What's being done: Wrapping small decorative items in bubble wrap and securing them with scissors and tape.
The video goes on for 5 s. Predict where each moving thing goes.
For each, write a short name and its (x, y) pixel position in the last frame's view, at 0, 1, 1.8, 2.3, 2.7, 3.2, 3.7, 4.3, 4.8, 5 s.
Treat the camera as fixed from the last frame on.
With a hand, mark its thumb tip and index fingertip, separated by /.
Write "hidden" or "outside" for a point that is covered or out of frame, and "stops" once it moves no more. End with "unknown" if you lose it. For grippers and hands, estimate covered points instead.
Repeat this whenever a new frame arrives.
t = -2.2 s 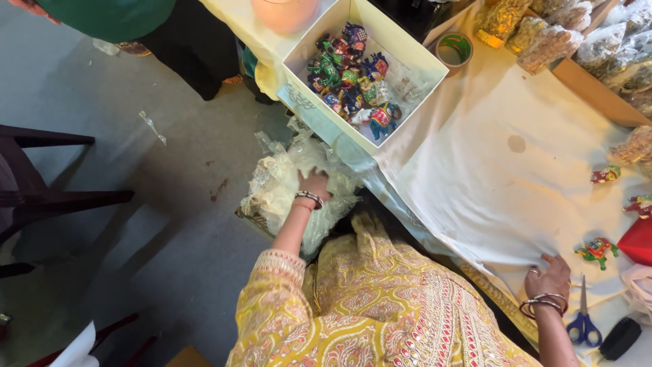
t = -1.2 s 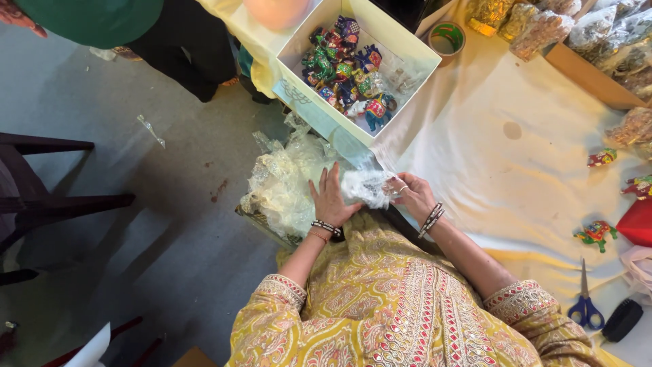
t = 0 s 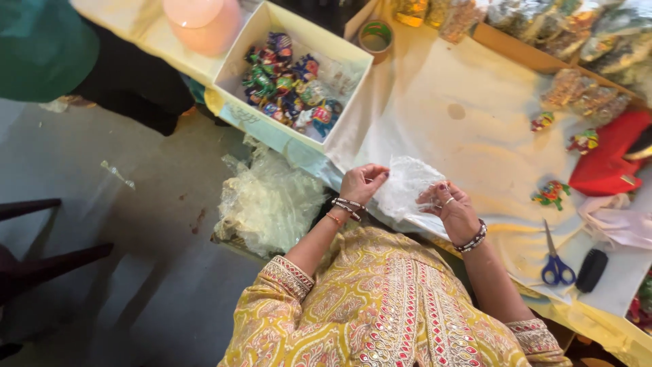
clear bubble wrap piece: (407, 190) (462, 207) (461, 193) (472, 191) (462, 197) (477, 196) (488, 199) (506, 210) (510, 216) (503, 205)
left hand: (388, 177)/(382, 164) (467, 188)/(464, 182) (442, 185)/(441, 181) (472, 186)/(473, 166) (454, 175)/(454, 175) (459, 187)/(451, 167) (462, 177)/(457, 179) (486, 195)/(484, 169) (508, 194)/(502, 192) (500, 175)/(494, 180)
right hand: (443, 186)/(432, 191) (482, 197)/(478, 193) (509, 191)/(499, 190) (474, 192)/(470, 187) (485, 192)/(487, 194) (510, 192)/(510, 195) (528, 200)/(525, 204) (541, 209)/(538, 204) (544, 208)/(539, 201) (535, 197)/(532, 197)

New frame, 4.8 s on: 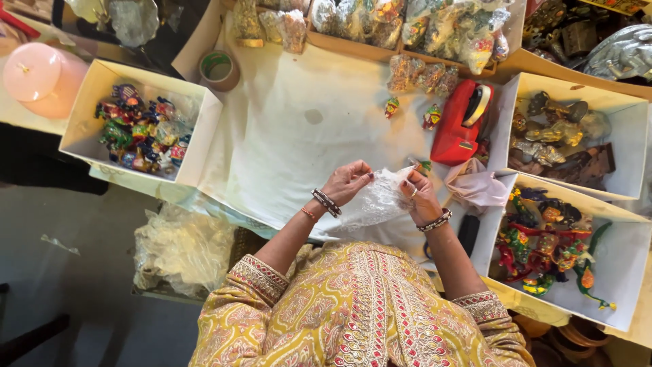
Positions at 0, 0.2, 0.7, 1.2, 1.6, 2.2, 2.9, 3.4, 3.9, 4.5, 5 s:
clear bubble wrap piece: (379, 197) (370, 188) (348, 176) (352, 183) (348, 183) (354, 171) (348, 180) (350, 185) (344, 172) (298, 139) (306, 159)
left hand: (373, 176)/(370, 176) (359, 162)/(357, 166) (329, 148)/(335, 149) (347, 171)/(349, 167) (343, 166)/(345, 161) (350, 178)/(356, 168) (340, 147)/(347, 156) (348, 167)/(353, 163) (330, 136)/(338, 136) (334, 157)/(337, 133) (333, 174)/(339, 169)
right hand: (403, 182)/(399, 177) (395, 173)/(394, 174) (379, 167)/(373, 161) (368, 171)/(363, 169) (361, 174)/(365, 174) (371, 169)/(366, 160) (367, 175)/(369, 167) (370, 169)/(370, 168) (380, 167)/(377, 169) (373, 174)/(381, 161) (353, 170)/(354, 167)

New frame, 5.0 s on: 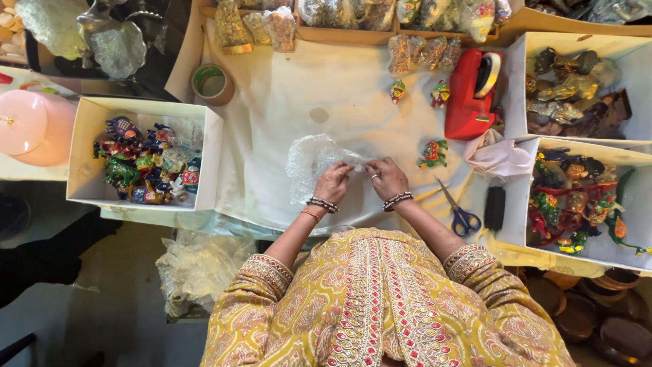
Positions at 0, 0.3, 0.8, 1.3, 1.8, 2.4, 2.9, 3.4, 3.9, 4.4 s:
clear bubble wrap piece: (318, 165) (326, 182) (343, 187) (347, 188) (349, 185) (346, 185) (344, 186) (344, 182) (351, 176) (342, 181)
blue-handled scissors: (456, 209) (456, 209) (456, 209) (456, 209) (456, 209) (464, 206) (443, 205) (389, 200) (356, 190) (373, 199)
left hand: (347, 175)/(352, 168) (358, 185)/(360, 161) (353, 165)/(351, 159) (351, 160)/(347, 156) (348, 160)/(344, 155) (344, 159)/(339, 150) (341, 161)/(337, 153) (339, 157)/(332, 152) (343, 154)/(331, 151) (328, 151)/(322, 147)
right hand: (369, 168)/(368, 164) (363, 170)/(367, 168) (363, 168)/(366, 165) (366, 172)/(364, 166) (421, 171)/(420, 165) (464, 226)/(475, 214) (450, 220)/(448, 207) (391, 221)/(396, 193) (366, 199)/(356, 196) (385, 214)/(373, 202)

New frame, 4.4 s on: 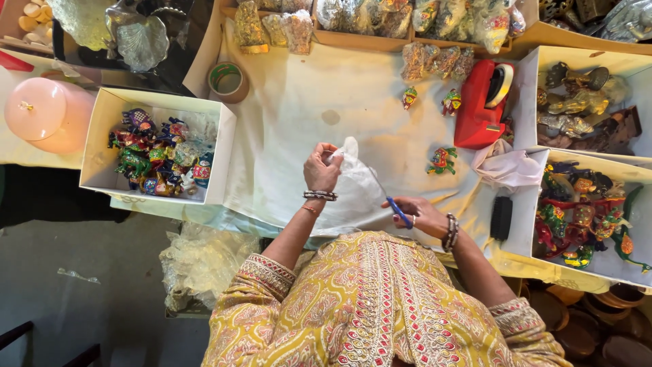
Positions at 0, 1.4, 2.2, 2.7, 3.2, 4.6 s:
clear bubble wrap piece: (352, 183) (369, 153) (366, 157) (354, 145) (350, 171) (363, 197)
blue-handled scissors: (388, 199) (420, 142) (423, 144) (406, 177) stops
left hand: (341, 154)/(334, 149) (345, 147)/(348, 155) (347, 151)/(352, 152) (340, 154)/(341, 151) (337, 146)/(347, 145) (360, 167)/(356, 168)
right hand: (394, 219)/(382, 207) (396, 159)/(407, 146) (401, 154)/(408, 144) (412, 196)/(421, 180) (369, 185)/(363, 174) (384, 178)/(382, 176)

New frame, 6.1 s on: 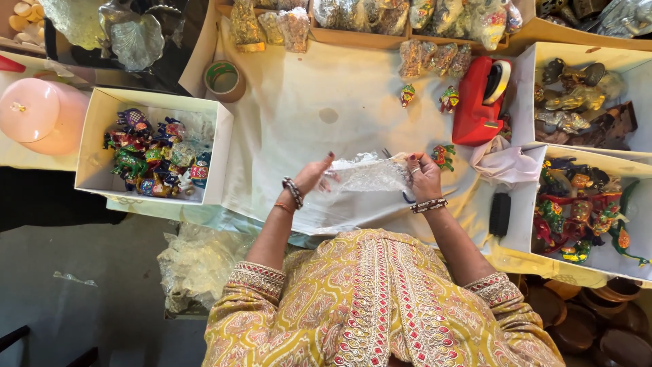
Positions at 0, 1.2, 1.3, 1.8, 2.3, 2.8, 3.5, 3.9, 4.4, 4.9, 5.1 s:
clear bubble wrap piece: (368, 175) (307, 188) (307, 188) (284, 178) (310, 155) (308, 160) (314, 168) (313, 168) (315, 163) (309, 168) (309, 168)
blue-handled scissors: (403, 175) (404, 178) (404, 179) (400, 177) (362, 188) (352, 185) (343, 179) (340, 173) (340, 169) (346, 160) (350, 171)
left hand: (334, 158)/(341, 166) (325, 152)/(321, 136) (320, 149)/(313, 134) (316, 170)/(301, 166) (335, 150)/(327, 139) (328, 150)/(318, 138) (320, 151)/(309, 139) (319, 151)/(309, 139) (320, 152)/(311, 139) (344, 169)/(341, 154) (327, 163)/(319, 148)
right hand: (411, 155)/(406, 160) (409, 198)/(418, 181) (410, 197)/(418, 181) (402, 192)/(401, 183) (373, 196)/(355, 200) (365, 187)/(343, 199) (359, 179)/(335, 195) (356, 172)/(332, 188) (350, 172)/(335, 181) (347, 170)/(340, 166) (347, 178)/(350, 165)

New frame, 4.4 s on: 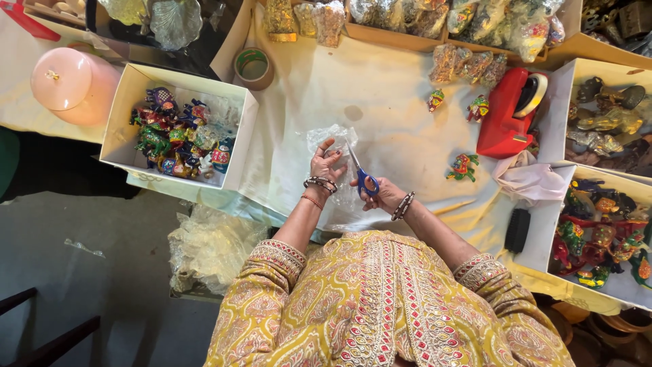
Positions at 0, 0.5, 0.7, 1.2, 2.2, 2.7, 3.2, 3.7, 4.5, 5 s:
clear bubble wrap piece: (337, 163) (332, 167) (332, 167) (332, 167) (332, 167) (332, 167) (332, 167) (332, 167) (343, 170) (355, 165)
blue-handled scissors: (361, 171) (369, 162) (372, 173) (372, 169) (373, 170) (373, 171) (372, 170) (373, 172) (394, 186) (402, 182)
left hand: (340, 153)/(331, 139) (361, 172)/(360, 157) (345, 164)/(338, 149) (228, 110)/(215, 99) (221, 105)/(217, 106) (241, 109)/(240, 113) (235, 114)/(234, 113) (261, 107)/(264, 104) (343, 135)/(334, 125) (353, 142)/(349, 134)
right hand: (369, 175)/(352, 183) (366, 172)/(359, 168) (365, 181)/(368, 168) (367, 183)/(373, 168) (367, 182)/(374, 167) (367, 183)/(372, 168) (366, 181)/(371, 169) (366, 181)/(369, 171) (399, 197)/(392, 189) (409, 201)/(401, 185)

